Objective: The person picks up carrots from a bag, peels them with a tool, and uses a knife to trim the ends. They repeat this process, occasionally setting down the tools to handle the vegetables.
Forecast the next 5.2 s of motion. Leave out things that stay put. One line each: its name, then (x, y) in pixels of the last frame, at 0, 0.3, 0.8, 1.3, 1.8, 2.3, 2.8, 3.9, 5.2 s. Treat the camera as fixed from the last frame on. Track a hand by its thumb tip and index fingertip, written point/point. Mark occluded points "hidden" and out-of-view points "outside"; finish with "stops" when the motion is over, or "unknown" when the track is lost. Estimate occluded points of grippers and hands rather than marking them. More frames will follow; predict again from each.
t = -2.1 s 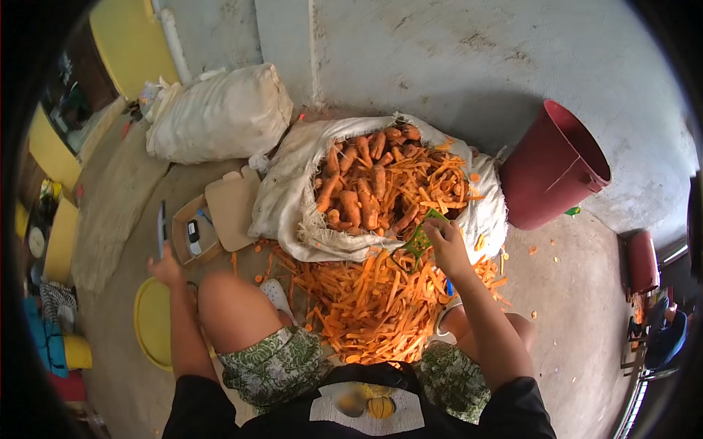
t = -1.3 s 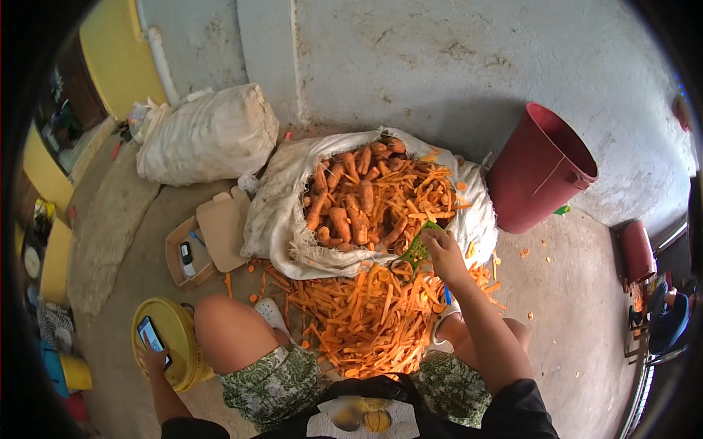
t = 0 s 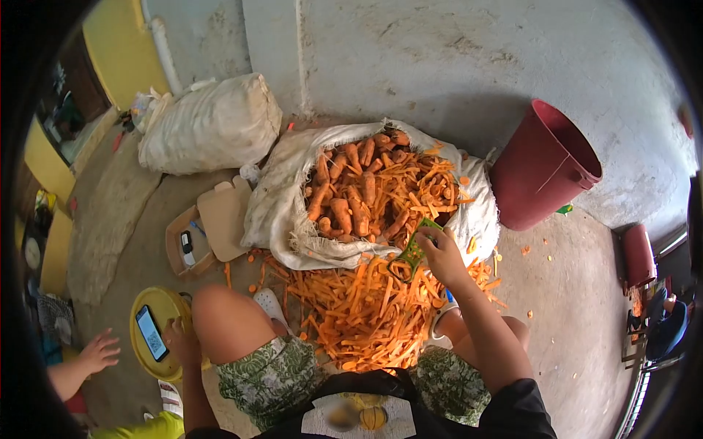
green peeler: (414, 250) (415, 247) (444, 242) (467, 251) (463, 252) (462, 254) (460, 247) (431, 231) (428, 222)
blue-handled knife: (448, 291) (430, 232) (455, 227) (478, 237) (475, 238) (474, 241) (471, 237) (461, 229) (452, 220)
carrot: hidden hidden hidden hidden hidden hidden (315, 187) (388, 257) (382, 271)
left hand: (187, 331)/(177, 322) (188, 264)/(177, 250) (315, 220)/(313, 214) (310, 206)/(305, 199) (307, 200)/(307, 195) (306, 206)/(294, 204) (311, 192)/(313, 196) (384, 240)/(403, 252) (378, 251)/(392, 259)
right hand: (417, 237)/(424, 232) (416, 239)/(426, 229) (453, 232)/(451, 220) (476, 242)/(475, 235) (473, 245)/(470, 240) (472, 247)/(469, 242) (466, 239)/(465, 236) (448, 213)/(447, 209) (441, 203)/(437, 205)

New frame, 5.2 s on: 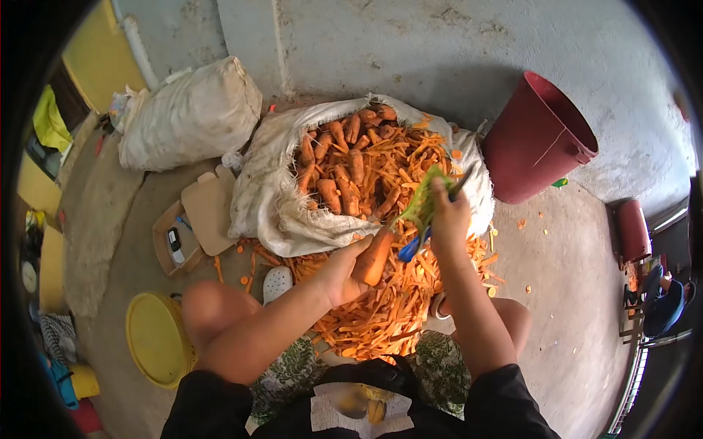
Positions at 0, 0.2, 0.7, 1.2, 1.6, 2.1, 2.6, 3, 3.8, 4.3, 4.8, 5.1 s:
green peeler: (422, 201) (388, 230) (388, 233) (390, 230) (385, 231) (385, 231) (385, 233) (427, 201) (394, 224) (384, 233) (437, 201) (396, 219)
blue-handled knife: (448, 198) (422, 211) (421, 213) (424, 207) (419, 208) (421, 209) (417, 211) (453, 199) (427, 209) (417, 210) (439, 239) (431, 203)
carrot: (373, 257) (375, 263) (375, 266) (372, 252) (372, 259) (373, 262) (372, 263) (371, 256) (373, 271) (374, 267) (384, 289) (367, 266)
left hand: (368, 236)/(384, 243) (370, 236)/(389, 243) (371, 238)/(390, 244) (363, 231)/(384, 236) (366, 233)/(386, 236) (368, 237)/(388, 242) (368, 239)/(386, 244) (369, 237)/(386, 246) (374, 240)/(392, 249) (369, 239)/(387, 249) (384, 261)/(395, 275) (369, 235)/(383, 250)
right hand: (436, 180)/(432, 182) (401, 202)/(405, 199) (403, 203)/(408, 203) (410, 198)/(409, 200) (404, 199)/(400, 203) (405, 200)/(402, 201) (402, 201)/(398, 203) (450, 181)/(443, 189) (419, 194)/(415, 196) (404, 199)/(403, 200) (458, 185)/(455, 193) (420, 191)/(415, 196)

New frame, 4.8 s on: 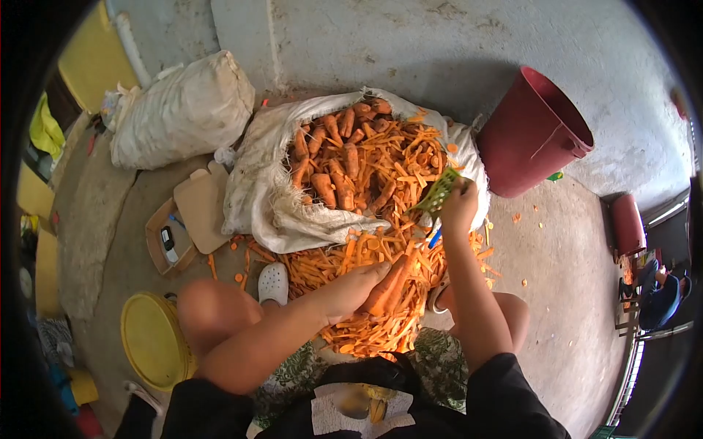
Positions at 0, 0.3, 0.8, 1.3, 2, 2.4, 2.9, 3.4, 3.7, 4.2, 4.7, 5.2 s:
green peeler: (436, 195) (397, 213) (431, 195) (383, 231) (384, 227) (427, 198) (378, 229) (411, 205) (384, 228) (386, 233) (383, 234) (438, 193)
blue-handled knife: (438, 234) (432, 197) (433, 233) (417, 211) (421, 207) (429, 236) (414, 205) (447, 193) (422, 206) (423, 211) (419, 213) (457, 202)
carrot: (386, 285) (367, 262) (383, 272) (372, 267) (372, 264) (383, 269) (367, 266) (369, 265) (371, 263) (372, 266) stops
left hand: (385, 256)/(395, 271) (368, 230)/(384, 246) (379, 247)/(392, 266) (370, 233)/(386, 241) (367, 230)/(388, 243) (380, 246)/(398, 269) (364, 232)/(381, 239) (373, 234)/(390, 249) (368, 237)/(384, 244) (366, 237)/(386, 243) (365, 236)/(385, 240) (373, 243)/(390, 263)
right hand: (457, 178)/(454, 186) (421, 184)/(415, 190) (455, 177)/(450, 187) (407, 200)/(407, 199) (406, 196)/(405, 197) (447, 181)/(444, 186) (400, 196)/(401, 196) (438, 179)/(430, 186) (408, 197)/(408, 198) (409, 202)/(409, 201) (407, 203)/(406, 205) (461, 176)/(452, 187)

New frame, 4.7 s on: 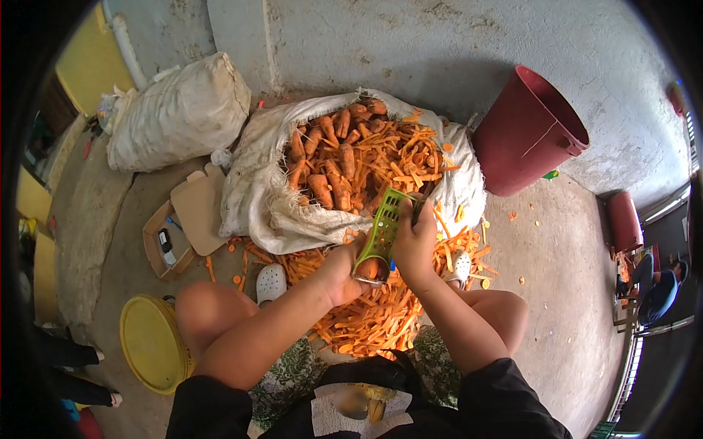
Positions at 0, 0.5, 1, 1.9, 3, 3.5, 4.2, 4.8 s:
green peeler: (381, 232) (435, 191) (391, 220) (389, 273) (381, 234) (371, 262) (375, 279) (380, 269)
blue-handled knife: (416, 211) (453, 200) (426, 207) (384, 228) hidden hidden (362, 234) (411, 281)
carrot: (369, 266) (374, 267) (370, 269) (358, 226) (377, 262) (364, 231) (354, 231) (356, 244)
left hand: (363, 234)/(382, 238) (371, 241)/(388, 260) (369, 241)/(386, 252) (369, 235)/(360, 230) (389, 273)/(387, 248) (365, 250)/(357, 223) (356, 247)/(351, 225) (363, 256)/(359, 242)
right hand: (405, 201)/(403, 203) (457, 174)/(449, 185) (418, 193)/(415, 196) (385, 235)/(396, 237) (390, 232)/(396, 227) (376, 225)/(379, 215) (372, 240)/(380, 236) (376, 244)/(378, 250)

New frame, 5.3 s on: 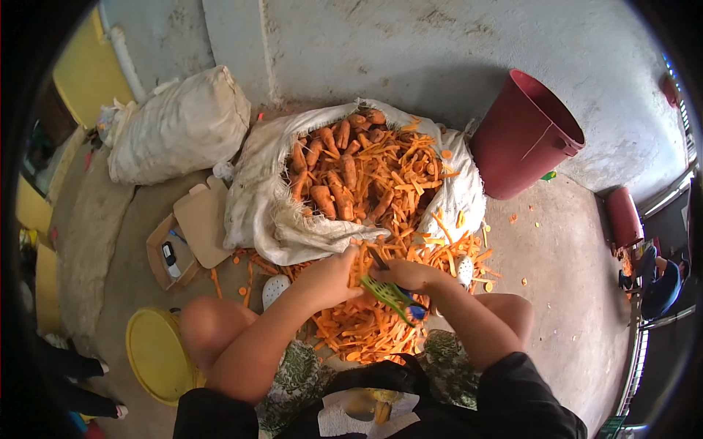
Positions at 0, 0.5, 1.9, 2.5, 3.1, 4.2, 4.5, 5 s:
green peeler: (389, 297) (583, 124) (452, 220) (445, 226) (443, 231) (451, 235) (452, 226) (442, 208)
blue-handled knife: (391, 277) (584, 153) (463, 200) (452, 207) (449, 212) (456, 217) (459, 206) (463, 181)
large thick carrot: hidden hidden hidden hidden hidden hidden (327, 178) (411, 174)
left hand: (360, 290)/(353, 255) (352, 301)/(345, 281) (316, 238)/(308, 226) (309, 249)/(297, 250) (334, 255)/(333, 253) (320, 225)/(314, 229) (325, 173)/(310, 170) (369, 155)/(397, 166)
right hand: (369, 269)/(369, 276) (594, 108)/(589, 109) (455, 195)/(460, 206) (444, 206)/(453, 212) (442, 211)/(451, 215) (451, 217)/(458, 220) (453, 208)/(460, 210) (453, 176)/(444, 182)

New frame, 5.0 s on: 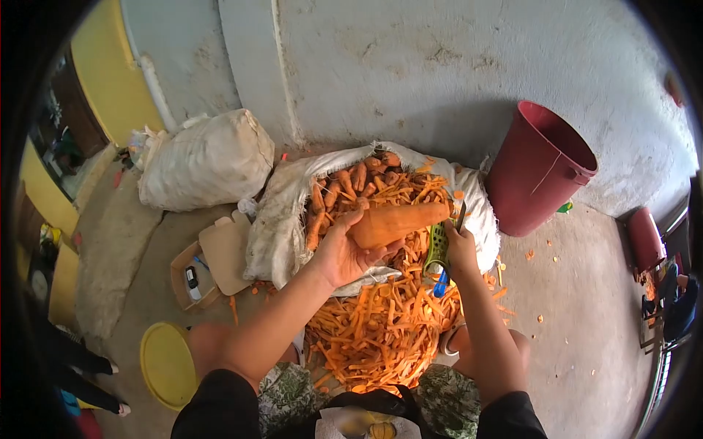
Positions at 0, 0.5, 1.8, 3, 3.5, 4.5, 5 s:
green peeler: (436, 251) (422, 264) (388, 269) (381, 278) (441, 248) (375, 287) (431, 248)
blue-handled knife: (457, 225) (451, 245) (422, 251) (405, 260) (439, 283) (399, 269) (449, 253)
large thick carrot: (395, 223) (369, 285) (372, 306) (376, 308) (381, 314) (370, 317) (377, 312)
left hand: (356, 206)/(385, 215) (353, 267)/(381, 271) (369, 278)/(388, 284) (370, 282)/(387, 287) (379, 297)/(390, 306) (371, 281)/(387, 286) (378, 292)/(391, 304)
right hand: (447, 221)/(439, 227) (440, 233)/(429, 241) (409, 243)/(402, 254) (396, 250)/(400, 264) (460, 237)/(454, 244) (388, 259)/(392, 268) (450, 233)/(441, 244)

